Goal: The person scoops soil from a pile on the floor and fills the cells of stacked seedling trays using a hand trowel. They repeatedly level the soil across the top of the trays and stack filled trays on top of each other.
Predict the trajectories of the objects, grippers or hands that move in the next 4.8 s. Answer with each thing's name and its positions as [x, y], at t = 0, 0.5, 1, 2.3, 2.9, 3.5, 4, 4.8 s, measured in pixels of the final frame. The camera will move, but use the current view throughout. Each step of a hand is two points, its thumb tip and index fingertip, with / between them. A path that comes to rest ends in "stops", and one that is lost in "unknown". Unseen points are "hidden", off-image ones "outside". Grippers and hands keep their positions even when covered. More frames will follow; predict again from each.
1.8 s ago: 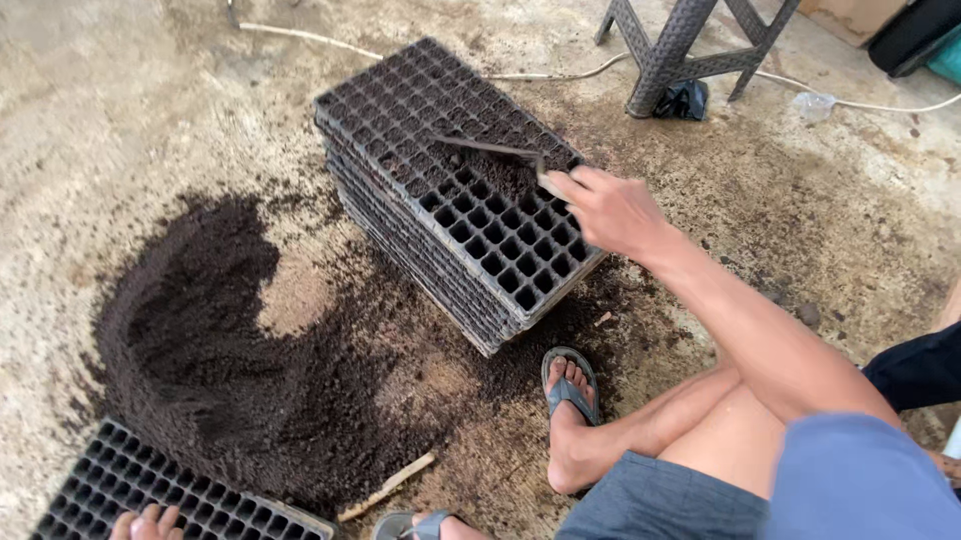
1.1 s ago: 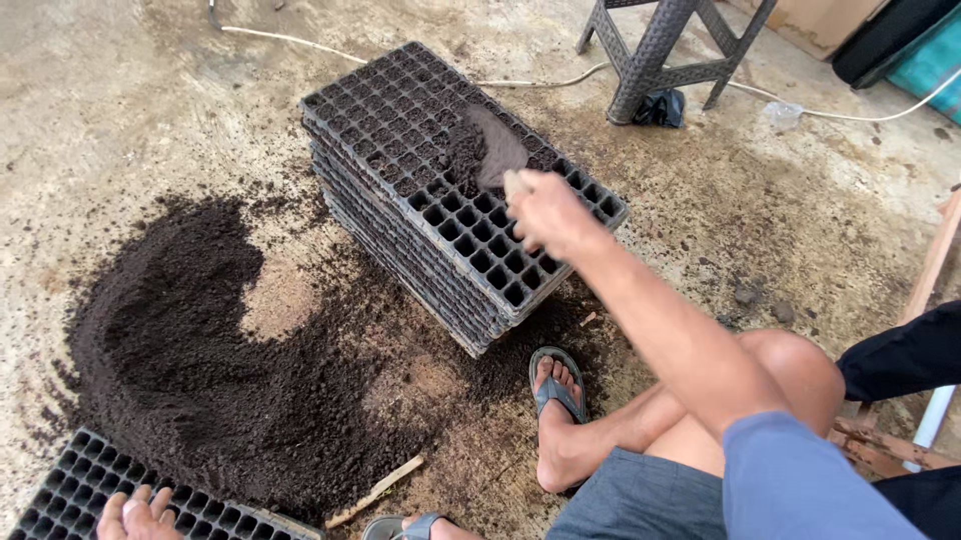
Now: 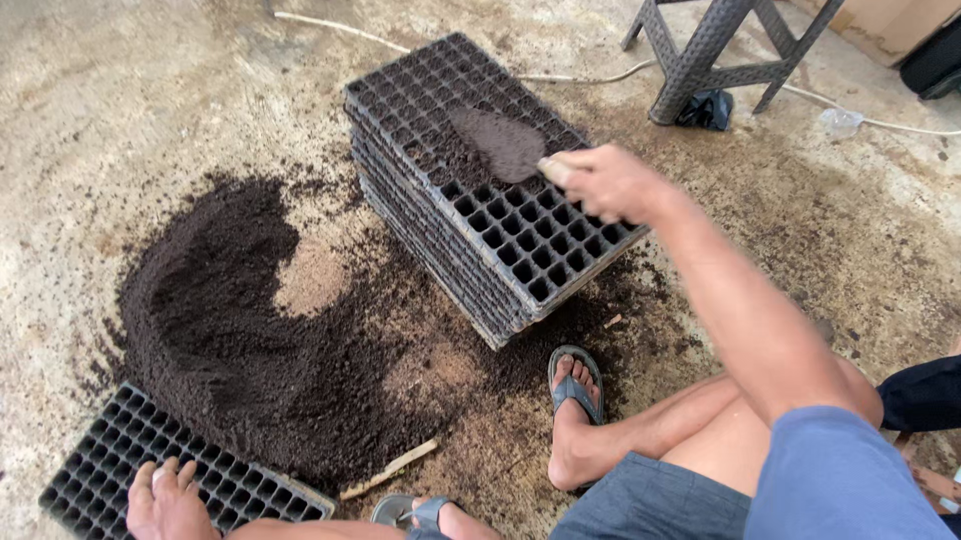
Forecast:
hand trowel with wooden handle: [518, 152] [481, 189] [471, 161] [488, 207] [447, 167] [433, 177] [465, 168] [377, 224]
left hand: [163, 474]/[149, 464] [161, 471]/[150, 459] [160, 472]/[148, 465] [161, 472]/[155, 458] [157, 481]/[148, 468] [151, 486]/[143, 474] [156, 480]/[146, 469] [194, 450]/[182, 445]
right hand: [549, 178]/[535, 167] [526, 214]/[517, 190] [503, 184]/[494, 168] [527, 234]/[520, 209] [488, 193]/[472, 172] [462, 195]/[462, 184] [477, 190]/[483, 176] [397, 282]/[395, 278]

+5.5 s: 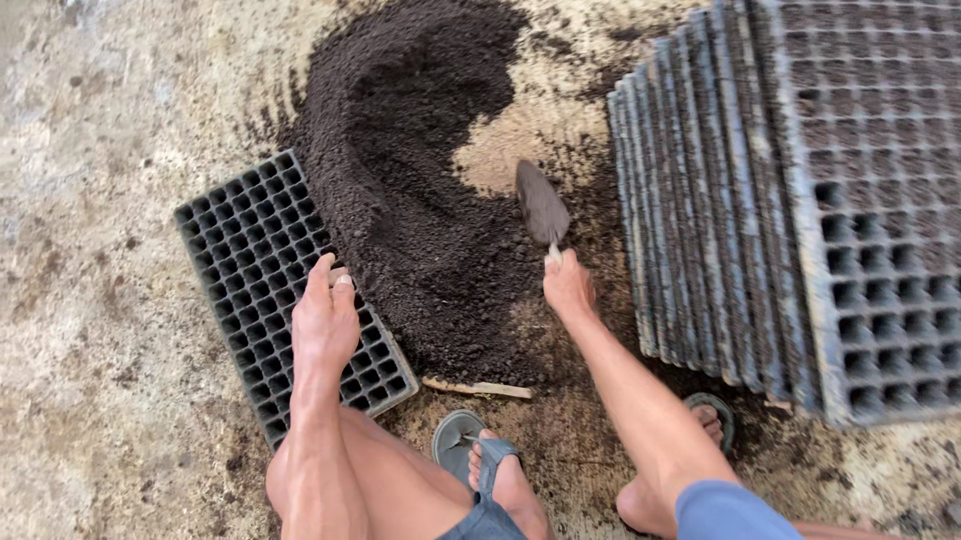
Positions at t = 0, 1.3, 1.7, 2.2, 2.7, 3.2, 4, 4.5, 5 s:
hand trowel with wooden handle: [545, 220] [619, 249] outside outside outside outside outside outside outside
left hand: [338, 283]/[328, 255] [359, 252]/[347, 230] [377, 246]/[369, 217] [379, 226]/[366, 205] [384, 226]/[371, 209] [380, 245]/[367, 228] [371, 240]/[360, 221] [390, 260]/[392, 228] [393, 264]/[382, 243]
right hand: [552, 261]/[558, 261] [637, 315]/[628, 308] outside/[933, 387] outside outside outside outside outside outside

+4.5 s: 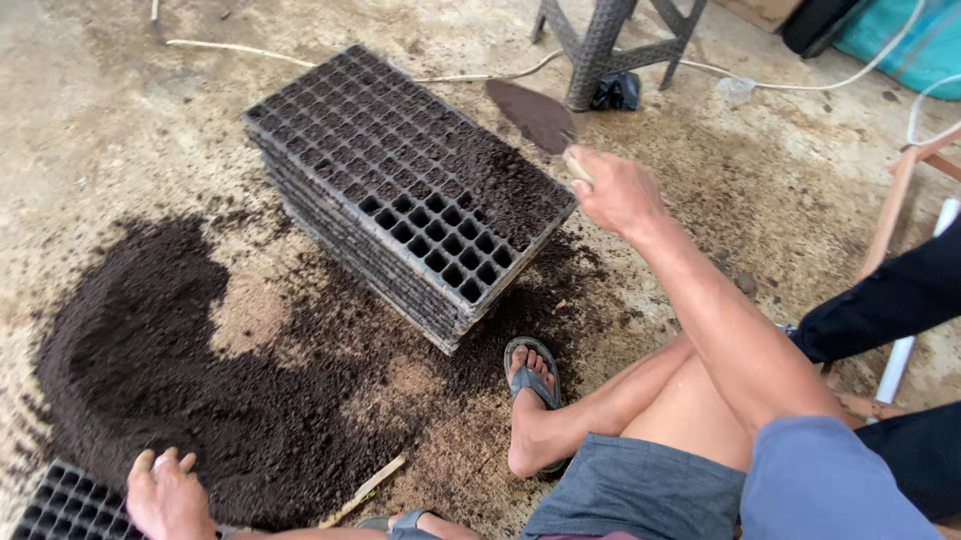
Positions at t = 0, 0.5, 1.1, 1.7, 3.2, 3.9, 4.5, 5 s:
hand trowel with wooden handle: [548, 129] [559, 141] [577, 193] [564, 204] [501, 162] [567, 213] [546, 239] [525, 224]
left hand: [186, 468]/[170, 444] [162, 472]/[150, 464] [162, 465]/[147, 459] [158, 473]/[147, 462] [154, 473]/[142, 460] [138, 490]/[127, 477] [132, 494]/[120, 481] [127, 501]/[117, 487]
right hand: [580, 186]/[571, 145] [591, 210]/[585, 168] [592, 240]/[596, 259] [582, 266]/[588, 258] [554, 220]/[537, 180] [598, 286]/[590, 246] [562, 336]/[565, 311] [544, 324]/[549, 273]

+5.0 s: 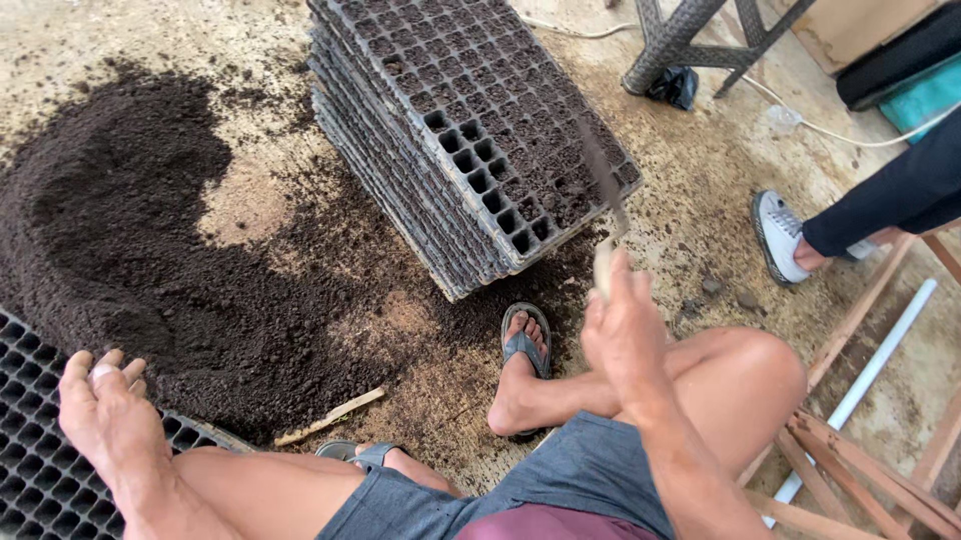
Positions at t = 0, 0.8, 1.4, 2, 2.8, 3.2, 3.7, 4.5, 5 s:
hand trowel with wooden handle: [607, 187] [515, 198] [455, 195] [392, 158] [241, 247] [204, 318] [224, 297] [583, 132] [541, 201]
left hand: [99, 369]/[87, 351] [97, 381]/[81, 359] [89, 396]/[72, 377] [82, 415]/[71, 396] [54, 431]/[39, 424] [17, 426]/outside [84, 369]/[58, 354] [67, 406]/[52, 388] [77, 406]/[65, 386]
right hand: [596, 294]/[614, 245] [520, 300]/[526, 242] [466, 300]/[484, 248] [414, 233]/[417, 215] [286, 277]/[293, 268] [241, 321]/[244, 330] [261, 315]/[272, 327] [604, 232]/[609, 187] [608, 252]/[591, 222]

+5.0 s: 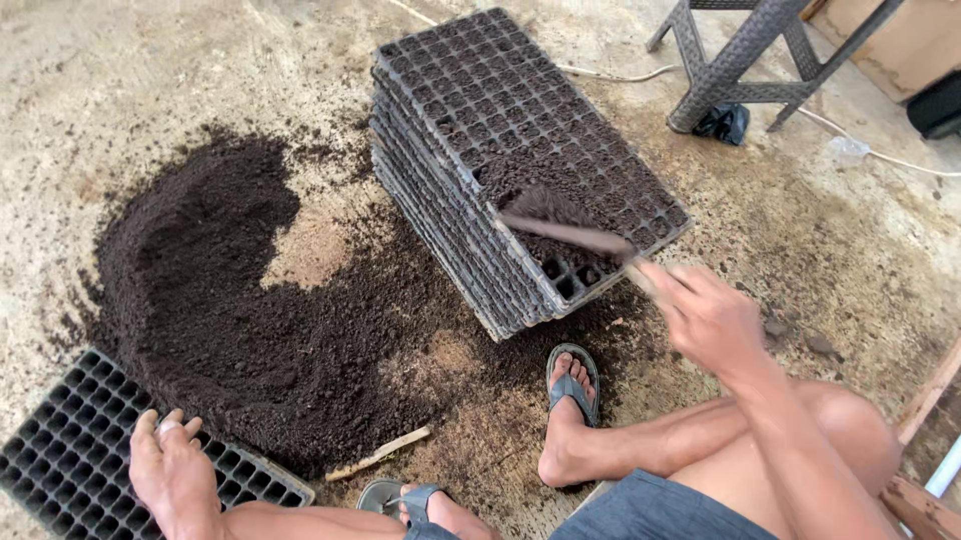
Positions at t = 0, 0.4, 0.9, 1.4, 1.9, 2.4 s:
hand trowel with wooden handle: [589, 241] [618, 157] [596, 124] [570, 167] [623, 254] [671, 236]
left hand: [165, 429]/[156, 410] [181, 413]/[171, 398] [180, 412]/[168, 396] [190, 406]/[181, 387] [187, 405]/[175, 390] [185, 409]/[170, 393]
right hand: [660, 292]/[640, 262] [658, 234]/[658, 194] [642, 189]/[613, 152] [631, 194]/[609, 172] [703, 287]/[683, 265] [693, 336]/[686, 292]

